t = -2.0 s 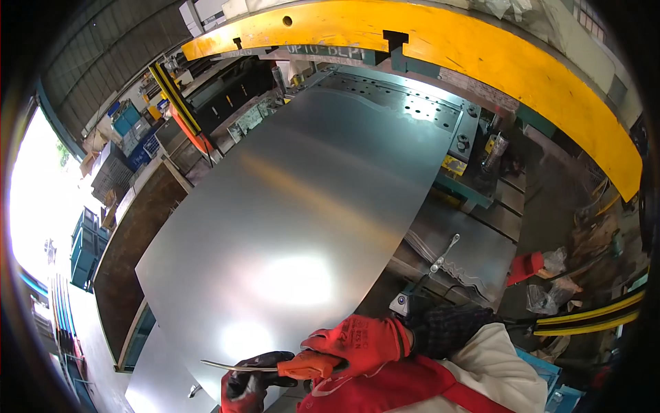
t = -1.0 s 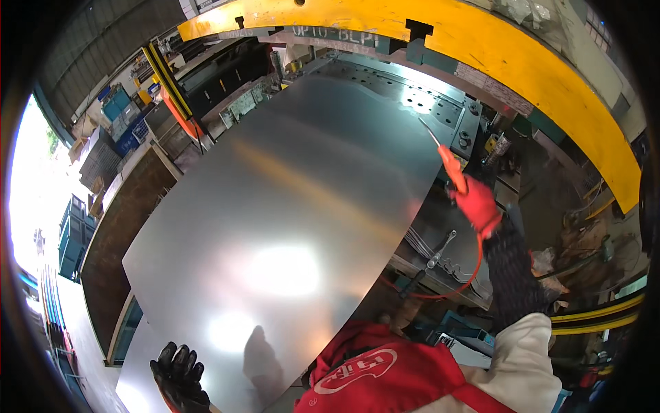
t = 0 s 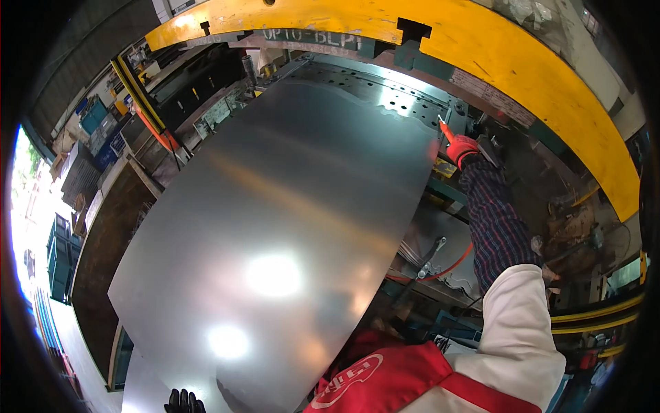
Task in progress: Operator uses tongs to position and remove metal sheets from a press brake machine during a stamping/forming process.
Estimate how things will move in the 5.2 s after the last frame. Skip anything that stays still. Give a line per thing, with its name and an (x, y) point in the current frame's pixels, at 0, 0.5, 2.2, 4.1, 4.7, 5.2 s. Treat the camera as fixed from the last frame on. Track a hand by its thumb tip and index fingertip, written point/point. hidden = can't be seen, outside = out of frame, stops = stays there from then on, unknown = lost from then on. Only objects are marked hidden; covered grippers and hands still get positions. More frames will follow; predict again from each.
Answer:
large steel sheet: (276, 227) (275, 228) hidden (253, 208) (272, 232) (300, 211)
orange air blow gun: (448, 132) (460, 137) (426, 124) (483, 309) (492, 318) (492, 318)
right hand: (452, 145)/(444, 121) (454, 152)/(463, 152) (436, 128)/(440, 136) (479, 302)/(479, 299) (337, 311)/(329, 304) (397, 253)/(393, 246)

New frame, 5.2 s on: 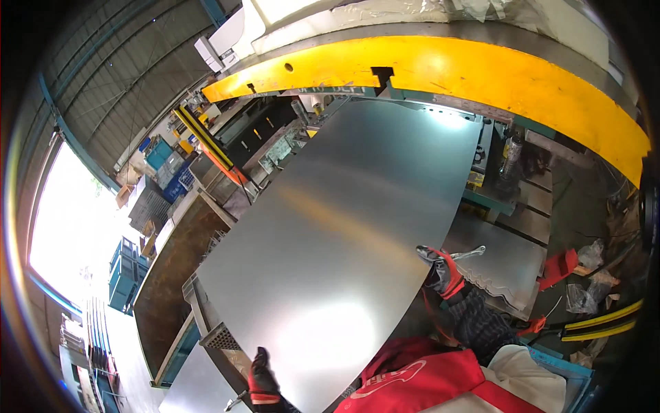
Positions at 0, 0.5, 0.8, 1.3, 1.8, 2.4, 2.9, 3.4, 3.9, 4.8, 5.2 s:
large steel sheet: (340, 232) (343, 226) (339, 225) (342, 232) (334, 237) (336, 235) (332, 230) (328, 226) (322, 239) (336, 227) (324, 233)
left hand: (260, 353)/(271, 347) (277, 351)/(280, 341) (287, 359)/(286, 348) (281, 368)/(281, 355) (276, 364)/(279, 354) (275, 349)/(276, 340) (260, 340)/(267, 333) (262, 332)/(270, 325) (266, 333)/(275, 325) (265, 331)/(275, 325) (265, 337)/(271, 330)
right hand: (424, 262)/(420, 256) (420, 272)/(418, 259) (427, 278)/(422, 262) (428, 277)/(421, 268) (429, 269)/(423, 266) (424, 264)/(421, 256) (409, 264)/(406, 255) (407, 258)/(403, 257) (422, 260)/(408, 255) (434, 281)/(428, 281) (428, 259)/(425, 262)

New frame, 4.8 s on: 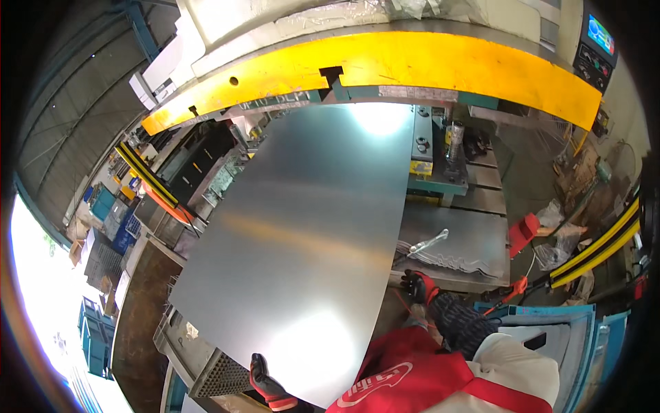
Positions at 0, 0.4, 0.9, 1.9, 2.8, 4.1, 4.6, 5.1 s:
large steel sheet: (304, 235) (292, 244) (294, 251) (295, 257) (296, 252) (299, 267) (299, 266) (300, 259)
metal tongs: (427, 244) (427, 244) (427, 244) (421, 204) (450, 223) (599, 286) (547, 278) (536, 222)
stamped notched metal blank: hidden hidden hidden (341, 131) (380, 163) (509, 258) (480, 290) (450, 237)
left hand: (255, 359)/(263, 350) (256, 366)/(260, 356) (256, 365)/(260, 352) (250, 384)/(255, 376) (252, 389)/(257, 381) (249, 377)/(255, 368) (250, 374)/(260, 363) (247, 383)/(248, 373)
right hand: (411, 273)/(405, 273) (400, 252)/(398, 256) (412, 260)/(406, 258) (420, 232)/(419, 229) (457, 256)/(455, 256) (558, 350)/(557, 335) (533, 323)/(528, 314) (522, 237)/(522, 237)

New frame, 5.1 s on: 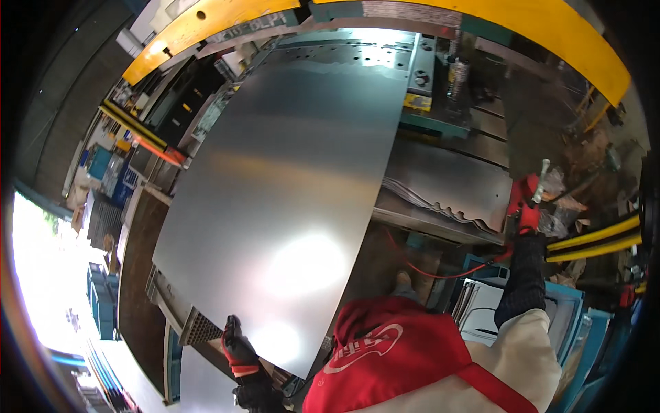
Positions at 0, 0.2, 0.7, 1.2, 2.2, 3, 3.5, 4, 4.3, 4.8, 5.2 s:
large steel sheet: (284, 196) (289, 196) (266, 211) (265, 208) (262, 213) (274, 191) (281, 193) (269, 196) (286, 174) (293, 145) (289, 142)
metal tongs: (539, 186) (513, 170) (331, 92) (248, 178) (307, 107) (287, 352) (400, 195) (394, 157) (408, 137) (401, 136) (413, 137)
left hand: (231, 330)/(232, 319) (233, 333)/(232, 321) (240, 338)/(246, 335) (252, 351)/(257, 350) (254, 371)/(254, 354) (236, 376)/(239, 357) (240, 336)/(241, 322) (251, 330)/(256, 320) (272, 299)/(275, 287) (277, 241)/(284, 232) (277, 235)/(284, 224)
right hand: (523, 199)/(523, 198) (501, 198)/(496, 196) (358, 129)/(348, 124) (291, 196)/(285, 194) (329, 113)/(322, 121) (334, 348)/(320, 354) (383, 243)/(385, 235) (384, 212)/(381, 206) (402, 180)/(396, 178) (393, 168)/(392, 167) (406, 172)/(404, 163)

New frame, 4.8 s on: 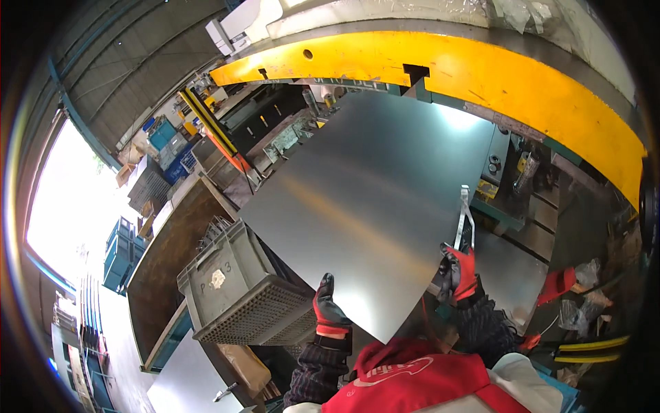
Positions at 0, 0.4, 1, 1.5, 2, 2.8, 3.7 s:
large steel sheet: (366, 201) (363, 197) (368, 196) (359, 199) (355, 208) (360, 216) (358, 218)
metal tongs: (464, 219) (474, 223) (469, 323) (473, 317) (476, 294) (476, 231) (507, 199)
left hand: (325, 281)/(333, 275) (327, 277)/(336, 268) (330, 272)/(344, 265) (334, 278)/(343, 268) (334, 281)/(343, 272) (326, 307)/(325, 299) (319, 303)/(323, 299)
right hand: (449, 247)/(448, 246) (459, 254)/(460, 245) (450, 343)/(440, 347) (454, 333)/(449, 344) (449, 323)/(447, 320) (460, 270)/(466, 267) (503, 240)/(506, 238)

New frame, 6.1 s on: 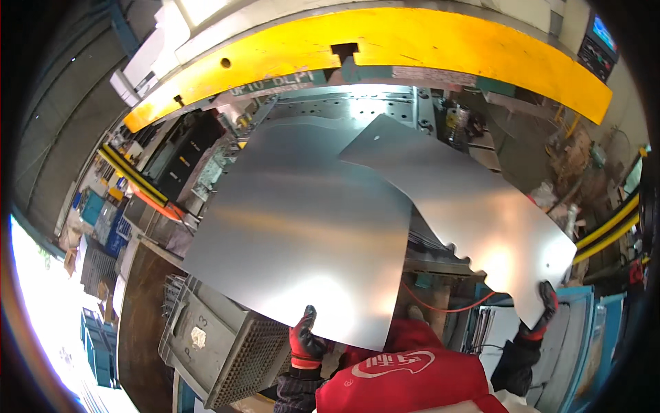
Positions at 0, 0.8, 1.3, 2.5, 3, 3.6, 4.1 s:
large steel sheet: (307, 225) (323, 213) (317, 221) (322, 185) (315, 192) (316, 173) (325, 160)
metal tongs: (570, 229) (546, 272) (526, 197) (424, 217) (422, 214) (429, 198) (434, 168)
stamped notched metal blank: (469, 201) (489, 254) (463, 217) stops
left hand: (306, 323)/(311, 312) (303, 313)/(311, 305) (302, 321)/(303, 310) (340, 276)/(347, 272) (330, 275)/(339, 270) (345, 259)/(344, 243) (359, 233)/(356, 215)
right hand: (539, 297)/(540, 286) (531, 298)/(526, 291) (515, 218)/(516, 218) (413, 253)/(412, 246) (412, 251)/(414, 243) (421, 225)/(419, 227) (438, 194)/(432, 198)

